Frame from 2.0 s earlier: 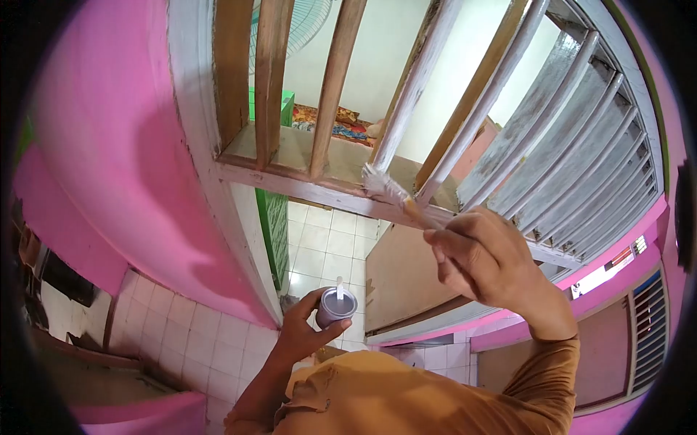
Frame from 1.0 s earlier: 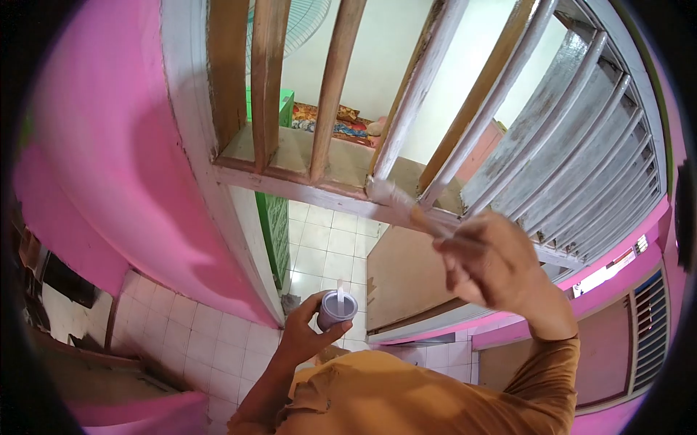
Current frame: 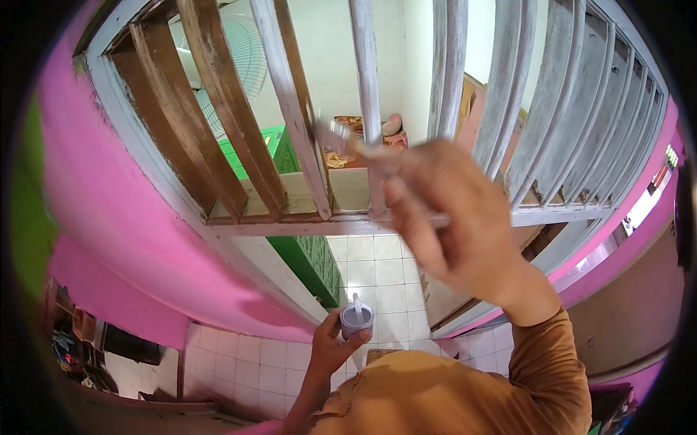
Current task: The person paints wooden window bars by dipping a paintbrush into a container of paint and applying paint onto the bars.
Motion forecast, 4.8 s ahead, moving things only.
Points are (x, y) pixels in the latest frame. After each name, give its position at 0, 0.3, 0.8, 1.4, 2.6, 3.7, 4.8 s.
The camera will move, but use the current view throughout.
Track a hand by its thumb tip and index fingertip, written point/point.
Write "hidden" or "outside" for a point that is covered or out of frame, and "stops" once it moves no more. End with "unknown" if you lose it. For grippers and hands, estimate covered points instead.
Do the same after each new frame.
wooden-handled paintbrush: (360, 149) (353, 132) (358, 182) (353, 142) (363, 195) (345, 77) (344, 1)
right hand: (394, 187)/(381, 148) (385, 196)/(381, 155) (383, 205)/(370, 177) (390, 202)/(377, 163) (389, 229)/(378, 200) (394, 115)/(371, 86) (395, 22)/outside

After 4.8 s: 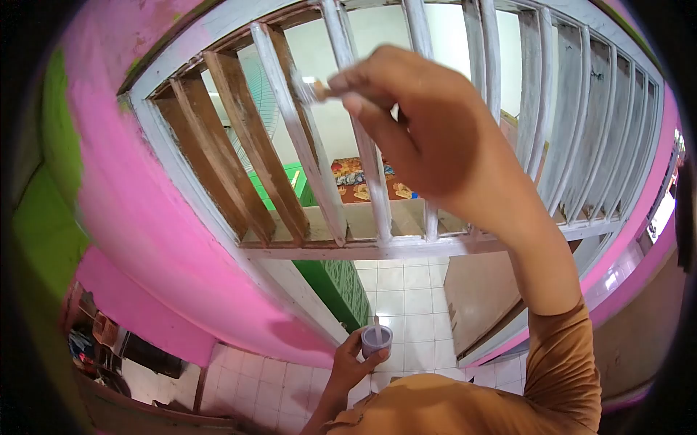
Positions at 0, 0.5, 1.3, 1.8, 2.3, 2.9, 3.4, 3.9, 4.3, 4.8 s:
wooden-handled paintbrush: (320, 91) (306, 41) (321, 80) (332, 145) (358, 191) (314, 156) (332, 182) (310, 113) (287, 41) (279, 38)
right hand: (355, 102)/(338, 86) (348, 46)/(344, 45) (364, 100)/(351, 81) (379, 160)/(360, 140) (417, 228)/(379, 201) (368, 172)/(338, 153) (369, 195)/(354, 174) (354, 134)/(334, 117) (343, 59)/(326, 43) (345, 69)/(332, 53)

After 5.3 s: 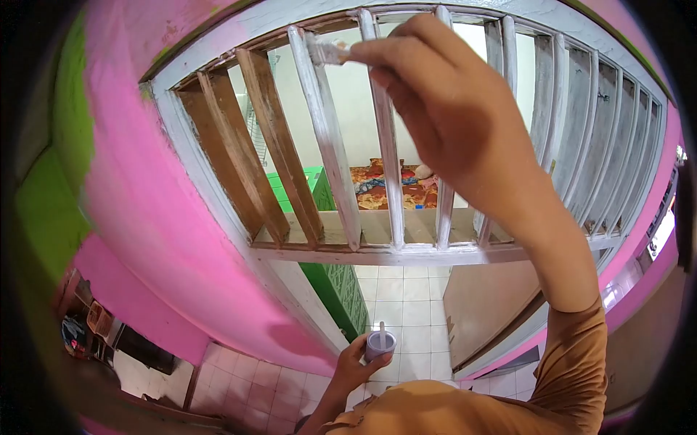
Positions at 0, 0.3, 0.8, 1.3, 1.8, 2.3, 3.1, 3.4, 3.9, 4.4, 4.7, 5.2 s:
wooden-handled paintbrush: (342, 53) (362, 95) (310, 53) (300, 53) (301, 53) (305, 50) (316, 49) (310, 61) (309, 76) (324, 61) (346, 44) (352, 310)
small plastic paint cup with stir stick: (380, 346) (377, 346) (378, 346) (372, 342) (370, 338) (372, 336) (375, 338) (375, 335) (373, 335) (371, 335) (367, 333) (332, 331)
left hand: (389, 356)/(379, 336) (389, 356)/(378, 336) (386, 356)/(379, 335) (379, 354)/(376, 331) (375, 349)/(375, 328) (376, 348)/(377, 326) (380, 350)/(379, 330) (380, 346)/(380, 326) (378, 345)/(378, 325) (377, 347)/(377, 326) (373, 343)/(371, 323) (346, 343)/(327, 318)
right hand: (396, 75)/(373, 53) (407, 125)/(386, 98) (323, 74)/(331, 56) (323, 66)/(321, 46) (325, 69)/(314, 52) (333, 74)/(316, 50) (343, 74)/(334, 54) (332, 85)/(319, 66) (349, 114)/(320, 84) (366, 94)/(342, 63) (387, 78)/(370, 46) (378, 314)/(372, 295)

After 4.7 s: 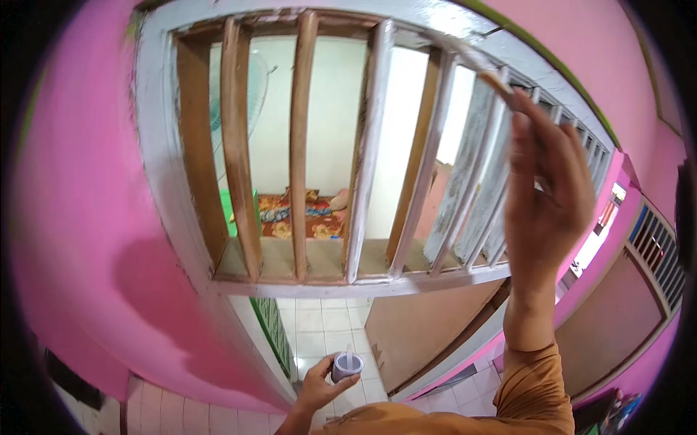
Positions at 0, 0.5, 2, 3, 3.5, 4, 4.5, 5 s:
wooden-handled paintbrush: (492, 79) (365, 345) (321, 368) (311, 342) (297, 312) (297, 288) (303, 170) outside
small plastic paint cup with stir stick: (346, 368) (311, 371) (294, 395) (271, 368) (243, 340) (232, 307) (214, 207) (195, 191)
left hand: (358, 377)/(346, 357) (331, 382)/(302, 358) (317, 398)/(280, 379) (294, 378)/(253, 351) (268, 347)/(228, 317) (263, 317)/(224, 282) (243, 200)/(215, 193) (219, 174)/(204, 177)
right hand: (522, 125)/(520, 96) (398, 344)/(392, 326) (340, 356)/(333, 348) (340, 321)/(334, 325) (334, 306)/(328, 294) (339, 296)/(342, 270) (372, 181)/(377, 169) outside

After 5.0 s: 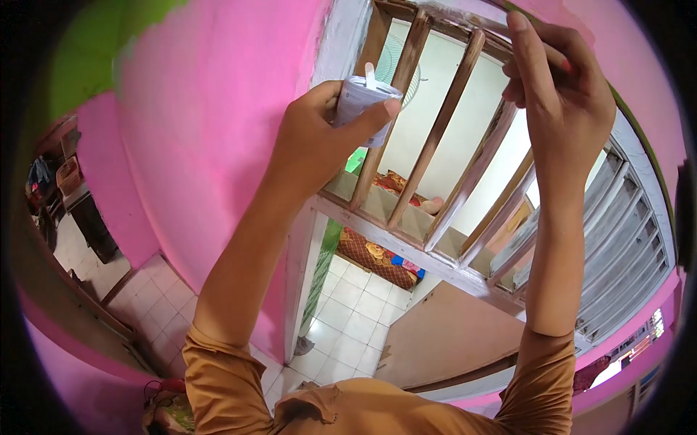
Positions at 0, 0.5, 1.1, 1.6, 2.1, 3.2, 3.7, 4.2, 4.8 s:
wooden-handled paintbrush: (486, 24) (493, 20) (494, 25) (558, 67) (481, 86) (524, 56) (520, 56) (558, 79) (594, 116)
small plastic paint cup with stir stick: (367, 109) (324, 158) (316, 211) (321, 244) (321, 260) (318, 272) (323, 278) (340, 283) (346, 285)
left hand: (397, 104)/(372, 106) (345, 159)/(328, 143) (333, 224)/(317, 195) (336, 261)/(322, 227) (333, 276)/(321, 242) (331, 287)/(320, 256) (336, 295)/(326, 264) (352, 301)/(342, 267) (356, 302)/(347, 269)
right hand: (510, 27)/(516, 34) (512, 27)/(522, 22) (498, 8)/(509, 19) (532, 43)/(543, 54) (497, 109)/(505, 103) (551, 87)/(552, 66) (561, 96)/(551, 71) (591, 118)/(584, 94) (614, 154)/(609, 129)

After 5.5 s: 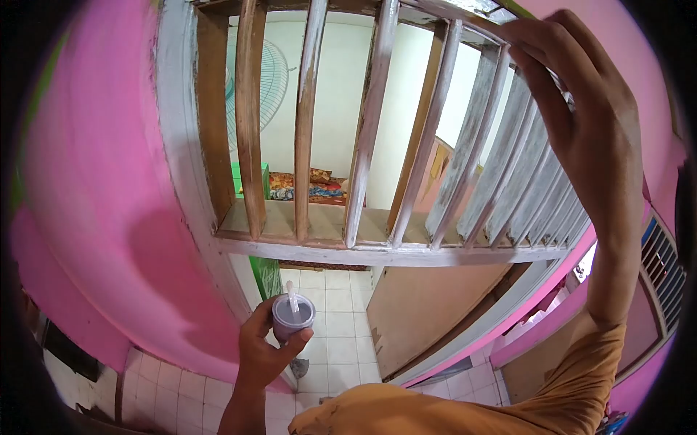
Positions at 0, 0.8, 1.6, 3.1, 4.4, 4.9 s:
wooden-handled paintbrush: (486, 25) (510, 37) outside hidden (167, 26) (191, 10)
small plastic paint cup with stir stick: (293, 318) (294, 313) (265, 328) (254, 343) (254, 353) (259, 352)
left hand: (309, 330)/(286, 301) (310, 327)/(289, 298) (282, 337)/(259, 312) (272, 353)/(247, 327) (273, 362)/(245, 337) (279, 363)/(251, 336)
right hand: (532, 63)/(517, 33) (559, 60)/(547, 40) outside outside (179, 3)/outside outside

